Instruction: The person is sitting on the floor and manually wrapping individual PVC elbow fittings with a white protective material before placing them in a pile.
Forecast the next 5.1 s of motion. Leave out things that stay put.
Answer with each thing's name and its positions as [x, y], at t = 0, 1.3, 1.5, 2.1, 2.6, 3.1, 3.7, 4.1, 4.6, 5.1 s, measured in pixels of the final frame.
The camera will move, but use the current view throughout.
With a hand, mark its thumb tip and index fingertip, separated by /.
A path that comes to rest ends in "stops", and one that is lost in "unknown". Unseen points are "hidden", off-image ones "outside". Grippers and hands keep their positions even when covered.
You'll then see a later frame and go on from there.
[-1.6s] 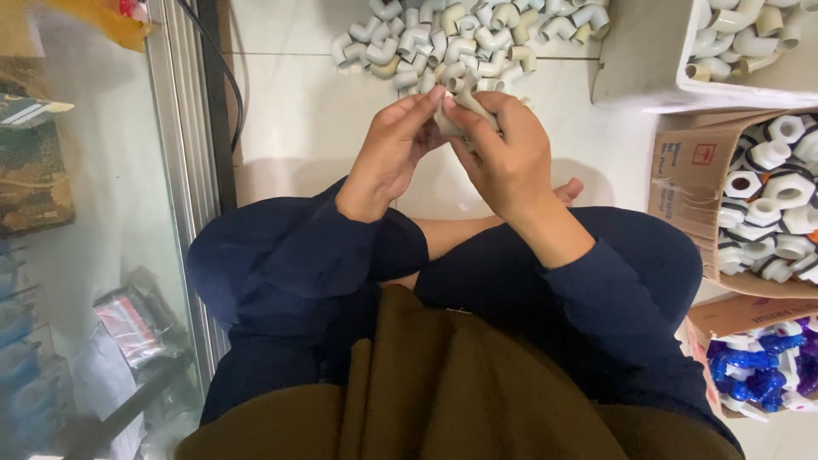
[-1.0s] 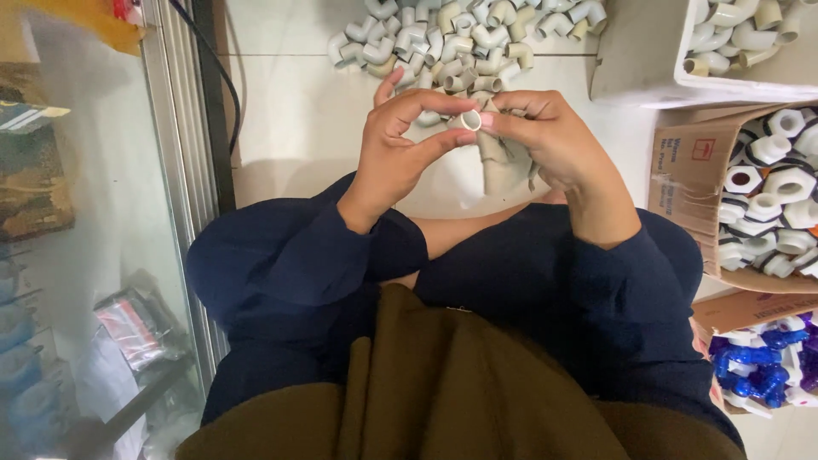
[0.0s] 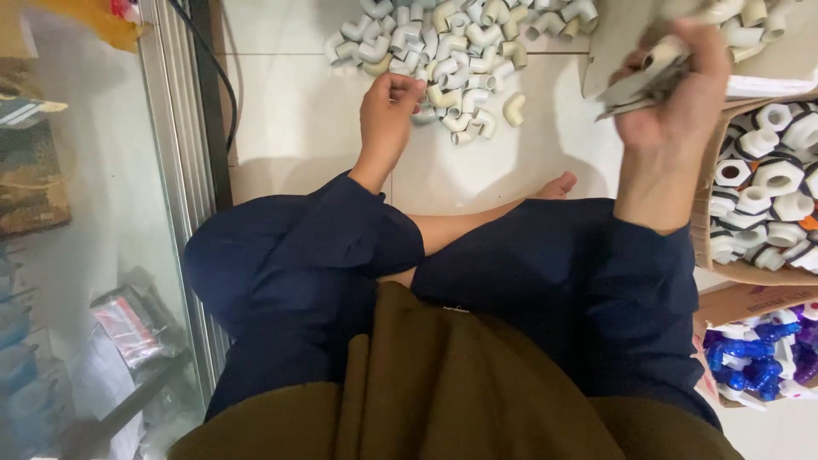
grey-beige cloth: [643, 79] [479, 88] [468, 88] [463, 94] [490, 141] [481, 115] [467, 122] [452, 96] [481, 119] [480, 80]
white PVC elbow: hidden [414, 83] [431, 96] [435, 91] [457, 101] [448, 85] [430, 79] [432, 78] [470, 85] [453, 96]
left hand: [421, 82]/[417, 89] [394, 69]/[417, 69] [420, 77]/[429, 90] [444, 96]/[432, 85] [452, 102]/[455, 79] [443, 87]/[448, 84] [418, 73]/[428, 78] [415, 80]/[425, 74] [455, 94]/[453, 88] [445, 90]/[451, 98]
right hand: [676, 21]/[672, 34] [484, 110]/[455, 79] [460, 101]/[452, 75] [457, 108]/[448, 67] [476, 98]/[465, 118] [446, 111]/[470, 94] [438, 123]/[443, 108] [448, 116]/[433, 91] [468, 90]/[474, 72] [466, 95]/[467, 60]

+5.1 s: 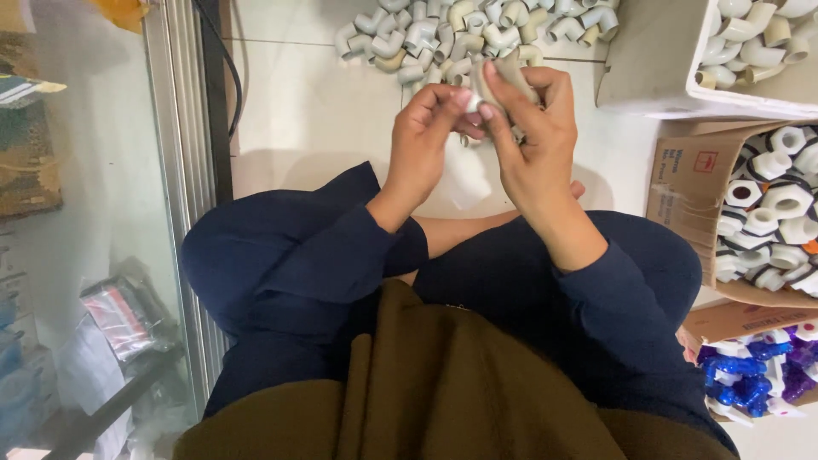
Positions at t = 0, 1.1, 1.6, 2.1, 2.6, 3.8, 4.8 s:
grey-beige cloth: [504, 87] [529, 107] [697, 73] [581, 92] [494, 89] [503, 77] [508, 132]
cream PVC elbow: hidden hidden [455, 98] [451, 105] [463, 97] [473, 104] [481, 96]
left hand: [465, 95]/[470, 103] [474, 108]/[469, 85] [442, 83]/[443, 89] [422, 113]/[437, 105] [449, 101]/[463, 110] [479, 111]/[479, 107] [485, 116]/[474, 91]
right hand: [487, 102]/[492, 66] [506, 110]/[515, 64] [780, 23]/[748, 3] [604, 37]/[597, 31] [494, 99]/[486, 54] [493, 93]/[477, 71] [500, 93]/[497, 88]

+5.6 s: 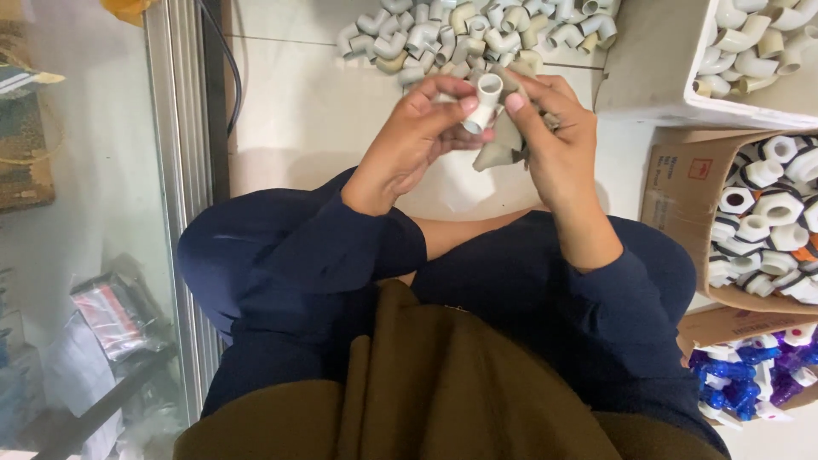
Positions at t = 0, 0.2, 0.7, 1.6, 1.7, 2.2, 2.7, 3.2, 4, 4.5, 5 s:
grey-beige cloth: [509, 130] [511, 129] [500, 90] [520, 148] [520, 153] [539, 138] [603, 96] [511, 104] [601, 69] [572, 65] [504, 73]
cream PVC elbow: [483, 103] [491, 105] [461, 105] [483, 117] [483, 116] [502, 117] [652, 38] hidden hidden hidden hidden
left hand: [475, 103]/[472, 96] [482, 102]/[494, 101] [454, 81]/[474, 98] [489, 110]/[494, 101] [497, 117]/[501, 102] [486, 107]/[493, 96] [439, 67]/[466, 69] [469, 91]/[481, 100] [444, 100]/[447, 88] [394, 104]/[418, 86] [446, 111]/[437, 110]
right hand: [510, 97]/[505, 72] [501, 101]/[501, 73] [478, 111]/[483, 72] [495, 129]/[499, 101] [497, 127]/[501, 107] [528, 95]/[531, 93] [640, 50]/[649, 47] [518, 117]/[526, 47] [628, 48]/[607, 34] [555, 104]/[578, 27] [504, 94]/[492, 63]

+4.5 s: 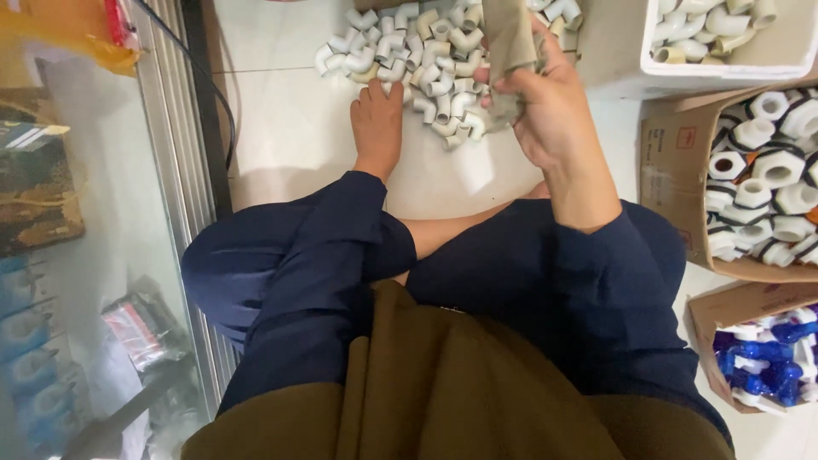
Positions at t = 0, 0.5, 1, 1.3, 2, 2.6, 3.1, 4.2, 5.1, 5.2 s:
grey-beige cloth: [511, 49] [437, 65] [451, 67] [441, 67] [437, 84] [449, 121] [427, 99] [433, 90] [451, 108] [454, 103]
white PVC elbow: hidden [394, 103] [415, 102] [412, 111] [406, 103] [411, 93] [404, 91] [412, 100] [419, 110] [416, 101]
left hand: [374, 112]/[393, 91] [399, 110]/[394, 110] [426, 114]/[422, 104] [423, 121]/[419, 104] [399, 101]/[400, 81] [412, 101]/[391, 79] [400, 93]/[409, 92] [403, 105]/[408, 92] [409, 100]/[423, 108] [406, 97]/[416, 88]
right hand: [500, 88]/[512, 11] [437, 84]/[428, 58] [438, 90]/[429, 63] [427, 95]/[416, 78] [423, 110]/[416, 85] [427, 108]/[429, 95] [427, 119]/[415, 118] [419, 104]/[418, 63] [411, 129]/[431, 111] [421, 121]/[447, 124]

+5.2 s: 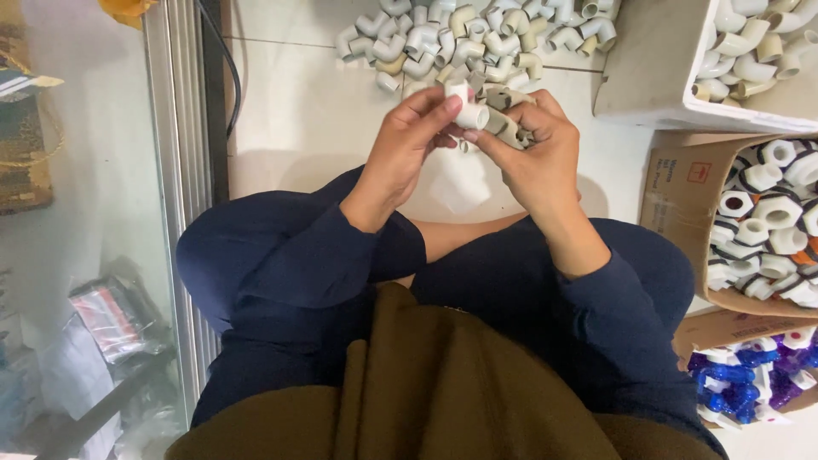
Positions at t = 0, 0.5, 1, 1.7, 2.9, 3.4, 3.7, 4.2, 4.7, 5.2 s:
grey-beige cloth: [506, 118] [497, 97] [550, 100] [668, 91] [493, 94] [514, 117] [507, 120] [503, 147] [525, 119] [504, 126]
white PVC elbow: [465, 110] [450, 98] [481, 110] hidden hidden hidden hidden hidden hidden hidden
white PVC elbow: hidden hidden hidden [470, 130] [461, 122] [483, 106] [473, 114] [481, 104] [463, 100] [490, 107]
left hand: [457, 105]/[465, 95] [443, 97]/[453, 101] [480, 125]/[477, 95] [468, 134]/[468, 117] [475, 134]/[462, 113] [459, 115]/[462, 103] [470, 108]/[470, 102] [477, 108]/[485, 83] [459, 94]/[450, 83] [490, 124]/[493, 102]
right hand: [467, 131]/[496, 138] [486, 125]/[467, 92] [521, 113]/[530, 93] [704, 48]/[686, 51] [494, 103]/[479, 96] [477, 122]/[499, 102] [465, 139]/[497, 116] [484, 123]/[469, 124] [508, 114]/[509, 107] [518, 95]/[495, 77]

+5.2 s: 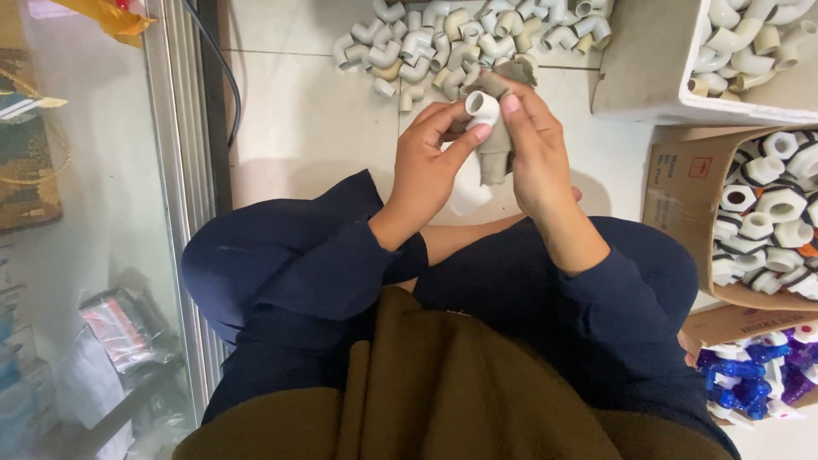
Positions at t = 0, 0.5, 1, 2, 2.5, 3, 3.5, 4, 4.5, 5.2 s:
grey-beige cloth: [496, 128] [507, 127] [513, 126] [501, 93] [536, 100] [664, 89] [603, 80] [501, 103] [521, 131] [496, 86]
white PVC elbow: [482, 110] [487, 110] [482, 115] [471, 116] [498, 108] hidden hidden hidden hidden hidden
white PVC elbow: hidden hidden hidden hidden hidden [460, 116] [475, 125] [475, 115] [491, 112] [461, 103]
left hand: [482, 127]/[484, 105] [473, 118]/[485, 103] [476, 117]/[484, 113] [474, 124]/[471, 96] [491, 128]/[475, 93] [448, 124]/[465, 118] [480, 138]/[469, 129] [480, 133]/[472, 118] [492, 132]/[476, 99] [467, 110]/[458, 88]
right hand: [508, 98]/[486, 80] [513, 101]/[493, 70] [479, 132]/[494, 108] [470, 128]/[469, 91] [489, 123]/[501, 91] [703, 38]/[704, 43] [612, 57]/[633, 51] [491, 103]/[481, 65] [495, 109]/[503, 109] [493, 110]/[476, 81]

